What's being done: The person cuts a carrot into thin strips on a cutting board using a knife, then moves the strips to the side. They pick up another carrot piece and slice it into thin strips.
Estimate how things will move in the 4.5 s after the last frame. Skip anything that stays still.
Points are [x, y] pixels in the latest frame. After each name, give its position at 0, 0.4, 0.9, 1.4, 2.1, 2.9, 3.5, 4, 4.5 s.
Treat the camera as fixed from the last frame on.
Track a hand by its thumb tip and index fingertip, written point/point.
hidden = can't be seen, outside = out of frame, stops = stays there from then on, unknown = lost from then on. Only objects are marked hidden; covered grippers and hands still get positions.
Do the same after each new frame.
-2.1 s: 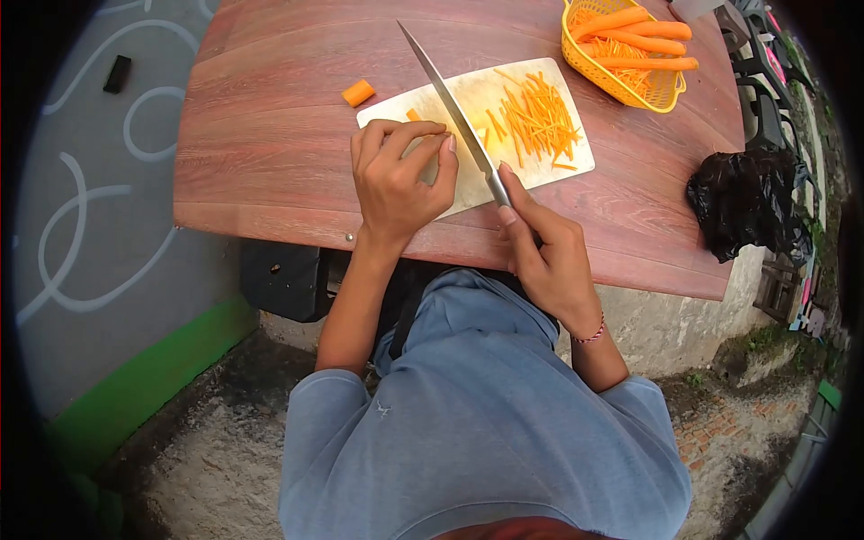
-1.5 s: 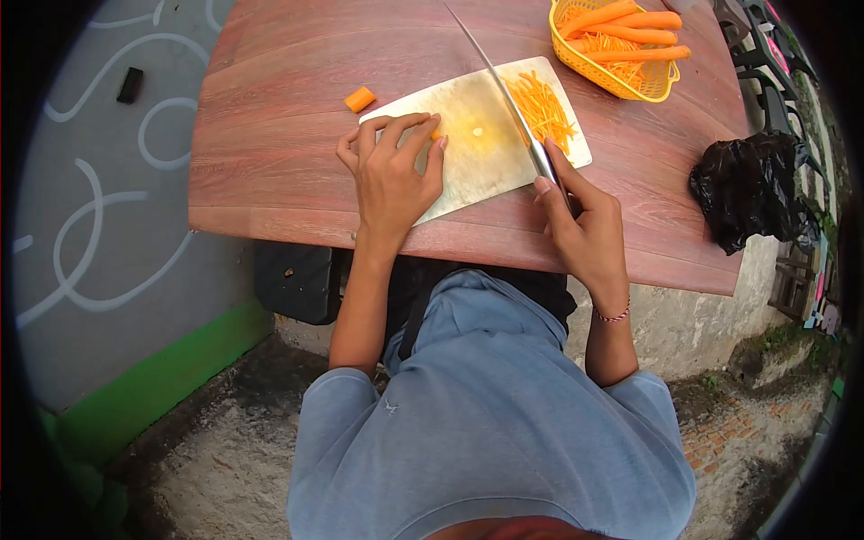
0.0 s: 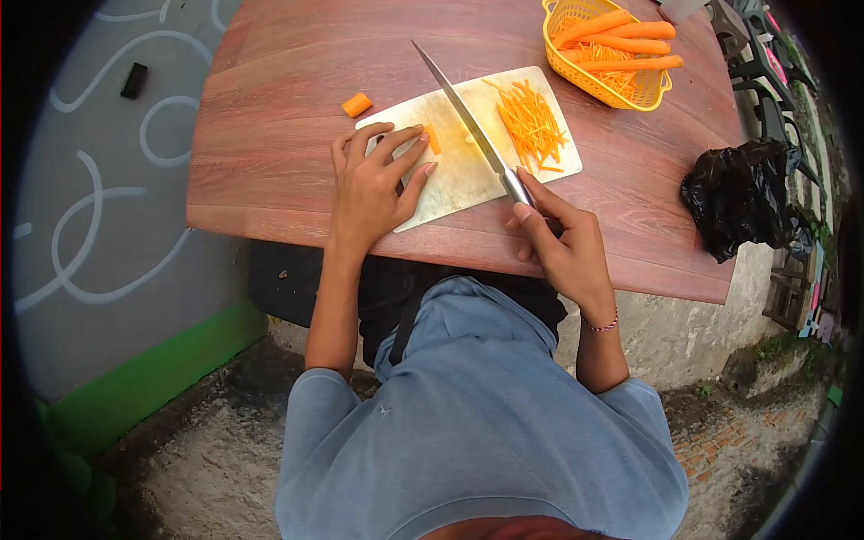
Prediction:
large steel kitchen knife: [485, 146] [474, 145] [479, 143] [483, 147] [478, 154] [485, 135] [478, 156] [458, 121] [473, 143]
flat carrot slice: [431, 139] [461, 145] stops
left hand: [427, 167]/[424, 142] [466, 186]/[454, 152] [467, 186]/[457, 150] [475, 189]/[461, 148] [474, 189]/[459, 147] [472, 188]/[458, 148] [472, 187]/[459, 147] [467, 185]/[459, 148] [463, 186]/[461, 146]
right hand: [517, 212]/[516, 174] [504, 206]/[502, 172] [508, 203]/[507, 170] [509, 209]/[509, 175] [499, 225]/[503, 190] [511, 198]/[511, 170] [499, 225]/[503, 193] [478, 179]/[484, 147] [500, 202]/[502, 172]

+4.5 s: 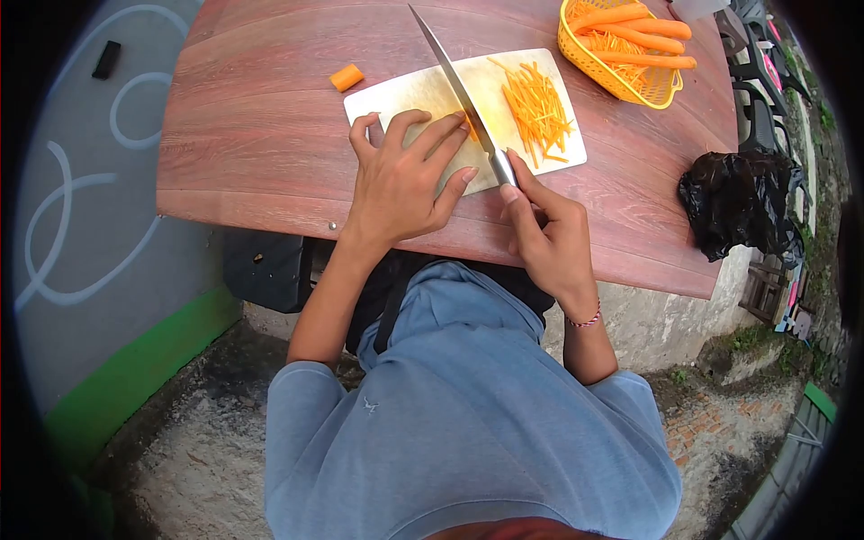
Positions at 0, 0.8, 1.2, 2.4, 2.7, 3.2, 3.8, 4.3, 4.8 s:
large steel kitchen knife: [478, 127] [466, 105] [487, 114] [465, 100] [486, 116] [466, 133] [521, 127] [530, 119] [484, 137]
left hand: [463, 172]/[463, 128] [467, 171]/[459, 133] [470, 172]/[459, 134] [471, 173]/[459, 133] [469, 172]/[460, 133] [435, 153]/[432, 138] [536, 190]/[533, 136] [500, 122]/[501, 69] [348, 81]/[339, 63]
right hand: [505, 193]/[506, 160] [488, 176]/[494, 140] [509, 189]/[512, 157] [492, 165]/[492, 137] [514, 182]/[512, 151] [495, 194]/[492, 160] [544, 209]/[557, 171] [553, 208]/[564, 170] [518, 220]/[526, 184]

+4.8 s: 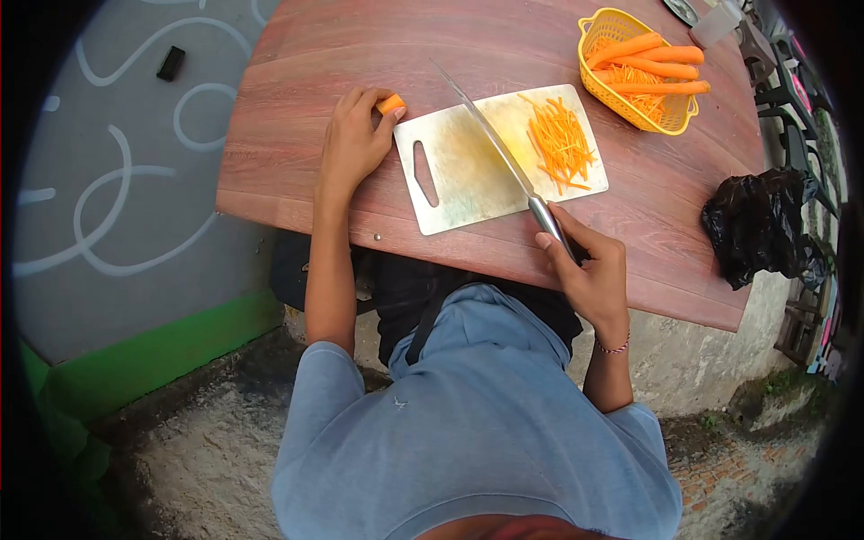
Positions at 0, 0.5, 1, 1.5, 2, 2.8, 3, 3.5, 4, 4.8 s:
large steel kitchen knife: [512, 165] [523, 170] [514, 161] [494, 170] [490, 174] [483, 177] [482, 179] [487, 172] [482, 166] [530, 167]
short thick carrot piece: [390, 105] [466, 147] [470, 148] [468, 149] [469, 154] [469, 154] [469, 154] [469, 154] [455, 145] [489, 143]
left hand: [398, 111]/[390, 95] [464, 161]/[469, 136] [468, 164]/[459, 137] [469, 163]/[457, 144] [493, 55]/[501, 45] [555, 100]/[536, 102] [549, 105]/[539, 101] [465, 119]/[467, 97] [461, 153]/[449, 138] [488, 158]/[480, 140]
right hand: [540, 239]/[549, 208] [545, 234]/[549, 206] [541, 228]/[539, 195] [524, 236]/[521, 203] [510, 242]/[515, 207] [493, 245]/[507, 207] [490, 242]/[505, 206] [506, 232]/[511, 205] [510, 240]/[512, 207] [550, 237]/[553, 206]

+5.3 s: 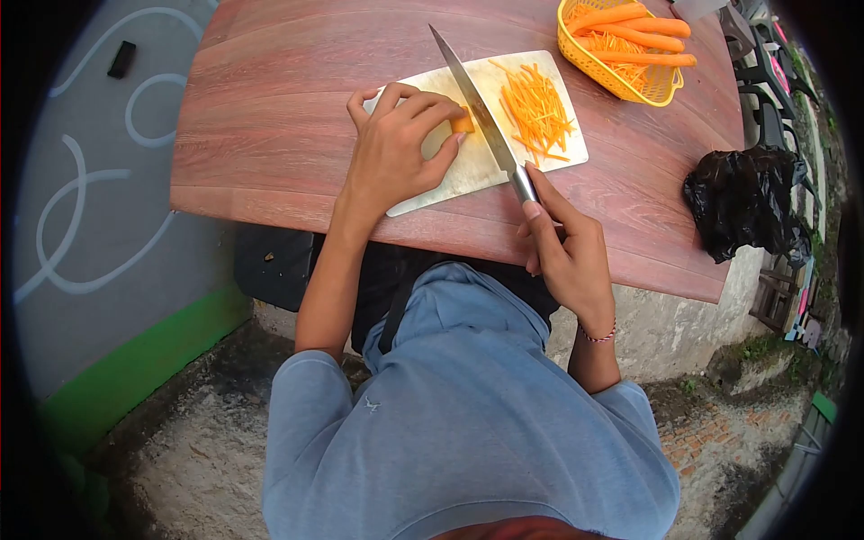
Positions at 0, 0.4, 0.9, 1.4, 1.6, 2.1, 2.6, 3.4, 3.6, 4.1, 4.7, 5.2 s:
large steel kitchen knife: [495, 140] [487, 141] [479, 134] [480, 121] [480, 130] [480, 140] [467, 110] [474, 136] [467, 124] [466, 114] [470, 136] [458, 97]
left hand: [457, 136]/[456, 115] [454, 142]/[455, 124] [453, 142]/[454, 128] [453, 142]/[454, 128] [454, 142]/[455, 128] [452, 142]/[455, 128] [453, 141]/[455, 129] [453, 142]/[453, 133] stops
right hand: [525, 208]/[523, 173] [515, 212]/[515, 175] [499, 207]/[502, 168] [507, 183]/[507, 151] [505, 195]/[505, 162] [500, 206]/[502, 171] [486, 172]/[493, 137] [493, 204]/[496, 166] [484, 193]/[490, 155] [491, 177]/[492, 147] [487, 205]/[493, 164] [479, 155]/[482, 124]

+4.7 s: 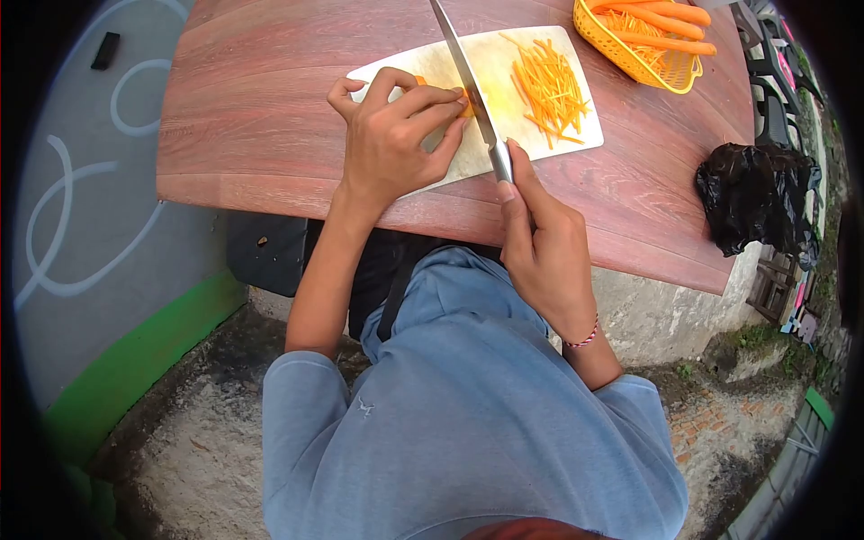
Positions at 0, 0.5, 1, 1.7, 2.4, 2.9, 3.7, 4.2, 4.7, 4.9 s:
large steel kitchen knife: [481, 113] [467, 71] [478, 105] [465, 77] [473, 101] [459, 78] [470, 101] [465, 92] [472, 79] [467, 98]
right hand: [499, 191]/[506, 145] [490, 134]/[493, 101] [502, 183]/[504, 141] [484, 145]/[492, 110] [493, 182]/[500, 138] [472, 149]/[484, 112] [493, 180]/[498, 137] [480, 169]/[491, 130] [501, 158]/[500, 122] [495, 176]/[496, 133]

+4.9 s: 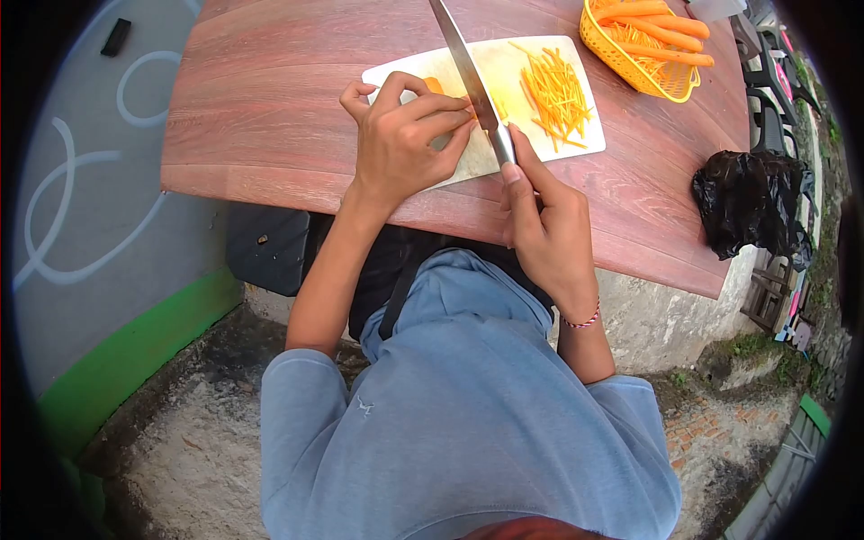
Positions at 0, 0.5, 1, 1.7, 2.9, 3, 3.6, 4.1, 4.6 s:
large steel kitchen knife: [481, 100] [479, 109] [480, 110] [467, 69] [526, 117] [515, 114] [552, 116] [531, 120] [534, 112]
short thick carrot piece: [471, 108] [470, 107] [470, 107] [471, 107] [462, 103] [456, 99] [484, 83] [479, 101] [473, 92]
left hand: [467, 123]/[464, 118] [466, 121]/[463, 119] [467, 122]/[464, 119] [467, 124]/[466, 117] [458, 108]/[462, 91] [463, 109]/[458, 90] [478, 81]/[475, 67] [453, 94]/[472, 91] [444, 90]/[465, 83]
right hand: [505, 174]/[506, 135] [494, 184]/[502, 143] [493, 186]/[503, 141] [487, 127]/[493, 98] [548, 184]/[546, 142] [540, 187]/[540, 146] [567, 188]/[569, 145] [554, 191]/[552, 150] [555, 182]/[551, 142]

